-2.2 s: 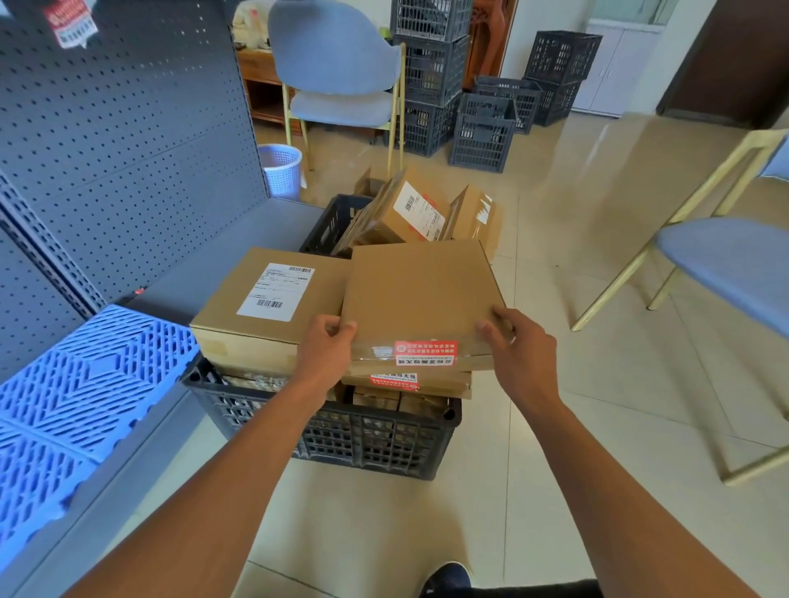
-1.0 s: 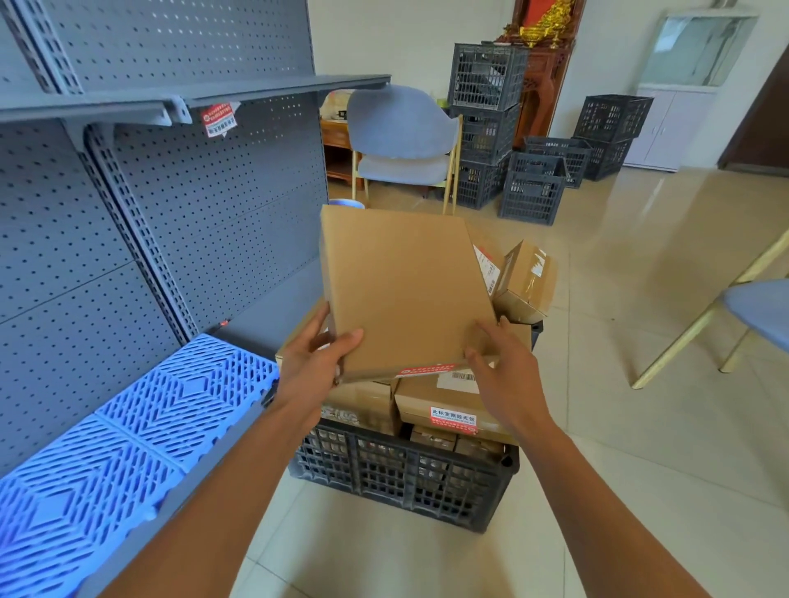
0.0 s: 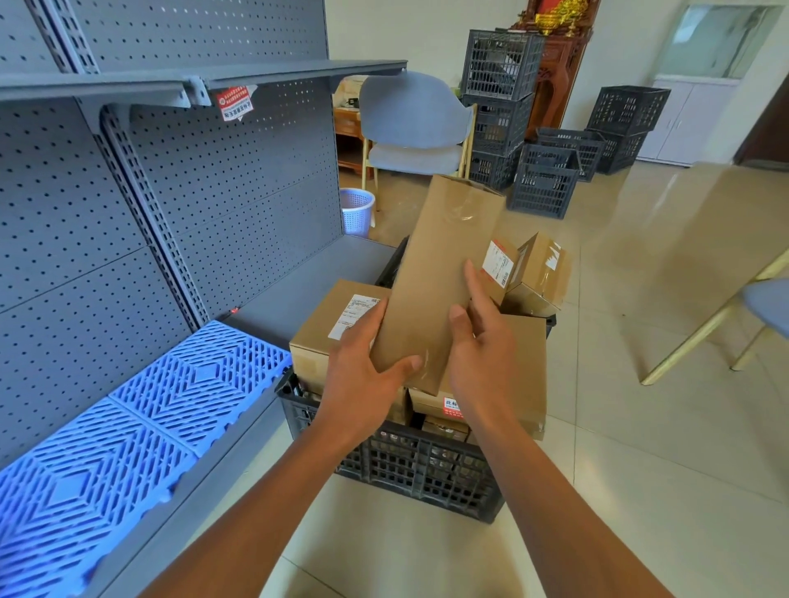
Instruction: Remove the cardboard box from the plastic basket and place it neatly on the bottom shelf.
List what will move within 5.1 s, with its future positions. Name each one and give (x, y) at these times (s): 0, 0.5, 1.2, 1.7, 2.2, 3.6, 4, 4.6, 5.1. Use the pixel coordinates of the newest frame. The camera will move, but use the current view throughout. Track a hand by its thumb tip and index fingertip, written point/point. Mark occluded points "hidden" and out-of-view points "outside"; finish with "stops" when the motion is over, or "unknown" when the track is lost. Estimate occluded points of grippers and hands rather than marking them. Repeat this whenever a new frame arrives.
cardboard box with shipping label and red sticker: (438, 277) (439, 283) (404, 319) (369, 323) (304, 329) outside outside outside outside
left hand: (420, 355)/(397, 300) (429, 375)/(418, 308) (324, 333)/(293, 306) (311, 345)/(277, 302) (243, 364)/(215, 318) outside outside outside outside
right hand: (460, 307)/(472, 261) (437, 301)/(503, 269) (467, 316)/(498, 285) (446, 324)/(453, 296) (328, 384)/(368, 309) (14, 512)/(74, 406) outside (30, 597)/(15, 522) (40, 587)/(13, 537)

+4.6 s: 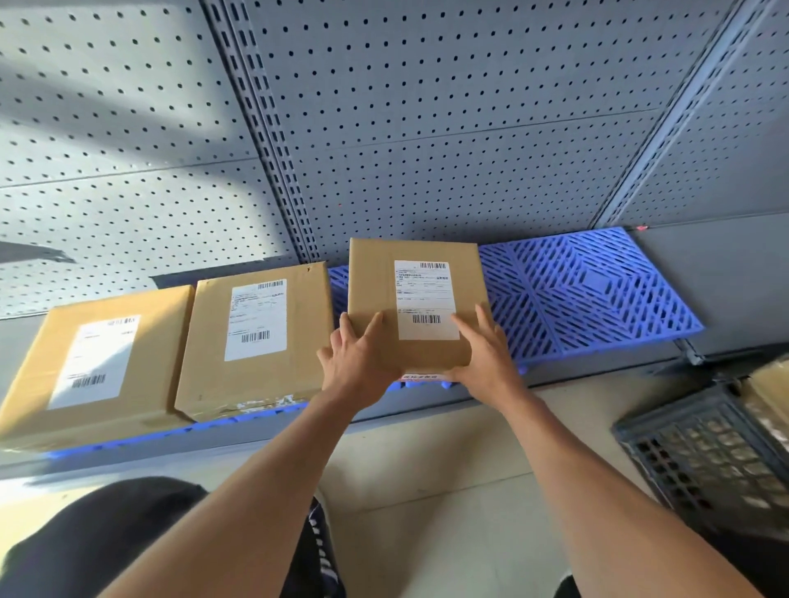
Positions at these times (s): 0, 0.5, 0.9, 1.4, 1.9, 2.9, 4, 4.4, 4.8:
cardboard box with shipping label and red sticker: (415, 306) (410, 312) (404, 313) (398, 313) stops
left hand: (398, 366)/(386, 318) (390, 355)/(370, 318) (320, 364)/(332, 336) (321, 359)/(334, 334) (348, 336)/(345, 333) outside outside outside outside
right hand: (443, 376)/(455, 313) (446, 372)/(446, 321) (441, 366)/(439, 317) (435, 363)/(432, 316) (444, 338)/(452, 314) outside outside outside outside

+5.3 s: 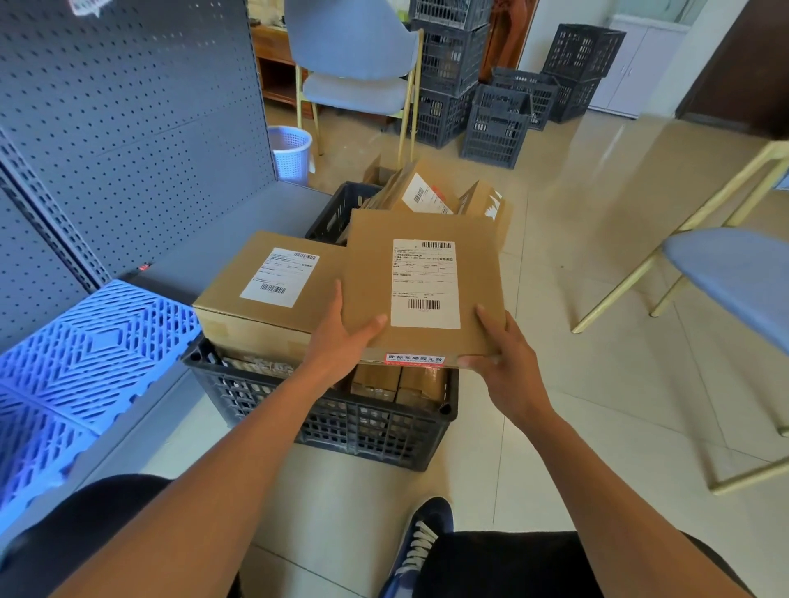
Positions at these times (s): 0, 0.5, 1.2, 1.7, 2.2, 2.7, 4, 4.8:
cardboard box with shipping label and red sticker: (423, 287) (361, 259) (172, 266) (4, 315) outside outside (18, 408) outside
left hand: (386, 316)/(335, 278) (318, 308)/(263, 264) (120, 337)/(18, 283) outside outside outside outside outside
right hand: (465, 361)/(478, 308) (379, 337)/(424, 266) (200, 351)/(248, 260) (54, 416)/(85, 302) outside (16, 426)/(16, 335) (71, 433)/(50, 400) (6, 462)/outside

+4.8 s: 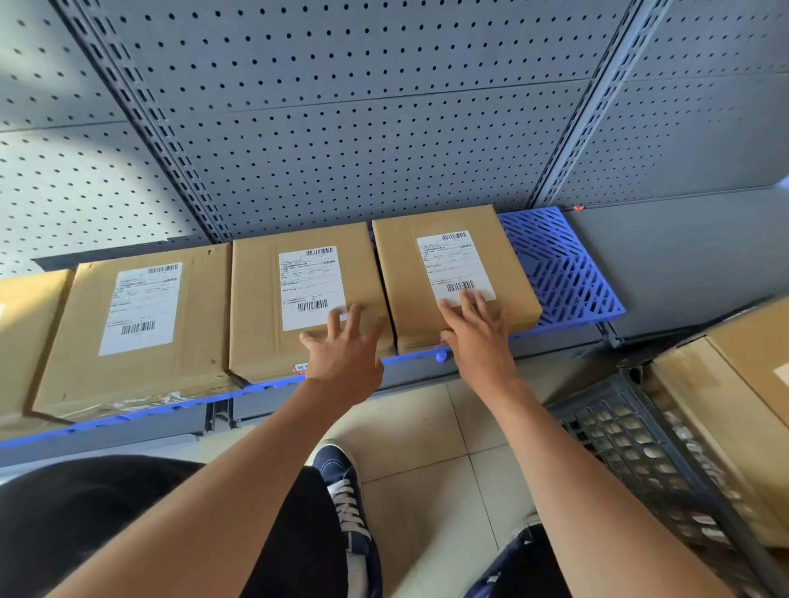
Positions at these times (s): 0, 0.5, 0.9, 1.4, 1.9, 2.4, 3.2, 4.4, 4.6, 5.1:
cardboard box with shipping label and red sticker: (452, 274) (453, 272) (463, 293) stops
cardboard box with white shipping label: (740, 401) (740, 401) (740, 401) (740, 401) (765, 375) (756, 375) (690, 278) (395, 184) (372, 174) (292, 166)
left hand: (374, 360)/(381, 319) (385, 345)/(383, 315) (415, 332)/(408, 312) (646, 400)/(642, 377) (779, 382)/(755, 326) (750, 372)/(723, 333) (703, 304)/(657, 265) (358, 286)/(287, 174) (328, 280)/(255, 164) (208, 299)/(108, 168)
right hand: (447, 331)/(444, 300) (448, 332)/(443, 299) (504, 330)/(500, 293) outside outside outside outside (427, 331)/(522, 209) (404, 325)/(492, 200) (321, 360)/(407, 191)

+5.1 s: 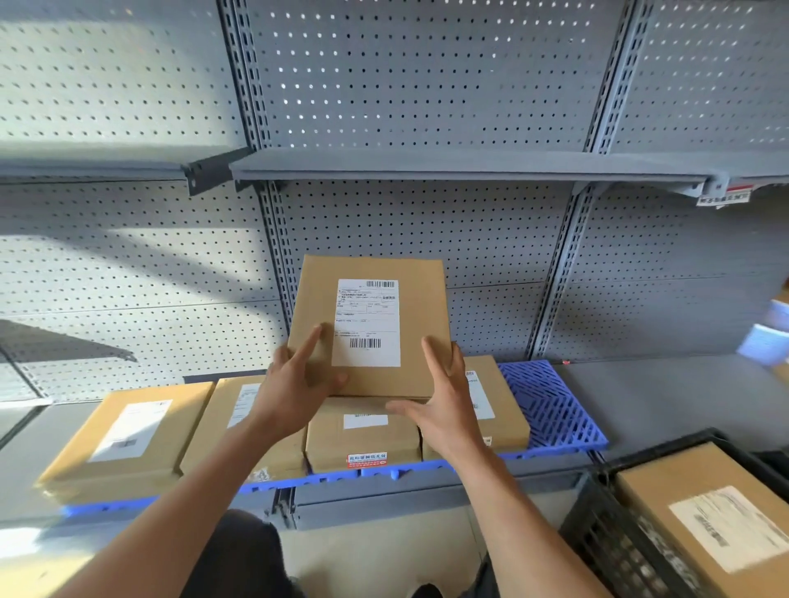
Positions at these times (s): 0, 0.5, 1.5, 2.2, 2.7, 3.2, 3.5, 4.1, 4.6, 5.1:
cardboard box with white shipping label: (370, 324) (290, 343) (154, 393) (103, 395) (108, 404) (100, 406) (99, 404) (99, 415) stops
left hand: (342, 372)/(317, 321) (260, 396)/(243, 351) (106, 454)/(112, 422) (18, 473)/(56, 425) (47, 473)/(64, 433) (72, 462)/(89, 428) (79, 459)/(89, 428) (136, 415)/(139, 402) (251, 405)/(254, 383) (373, 384)/(374, 361)
right hand: (384, 404)/(425, 333) (315, 405)/(346, 334) (168, 447)/(213, 389) (150, 450)/(155, 398) (147, 458)/(154, 409) (154, 461)/(148, 425) (151, 453)/(143, 420) (213, 417)/(208, 406) (320, 401)/(319, 386) (446, 409)/(445, 387)

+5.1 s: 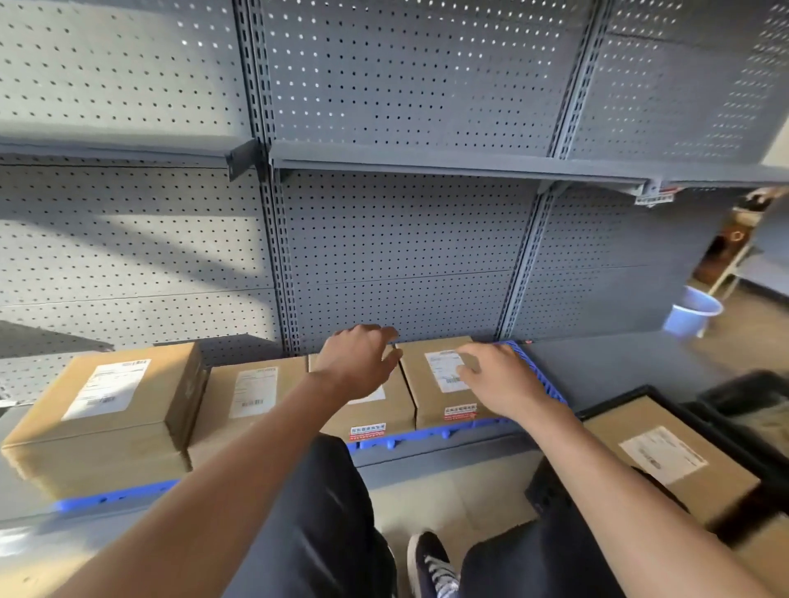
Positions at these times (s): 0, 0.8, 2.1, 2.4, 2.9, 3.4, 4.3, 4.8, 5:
cardboard box with shipping label and torn tape: (660, 459) (660, 459) (660, 459) (666, 456) (677, 462) (691, 450) (715, 346) (686, 324) (663, 314)
left hand: (400, 347)/(396, 330) (651, 418)/(642, 401) (635, 464)/(631, 443) (623, 465)/(622, 441) (623, 455)/(618, 424) (643, 421)/(614, 399) (682, 376)/(662, 317) (653, 367)/(635, 298) (627, 358)/(612, 289)
right hand: (460, 365)/(455, 349) (730, 461)/(721, 436) (680, 512)/(705, 490) (653, 509)/(695, 485) (674, 516)/(719, 499) (715, 520)/(753, 491) (750, 413)/outside (707, 394)/(769, 358) (668, 394)/(737, 349)

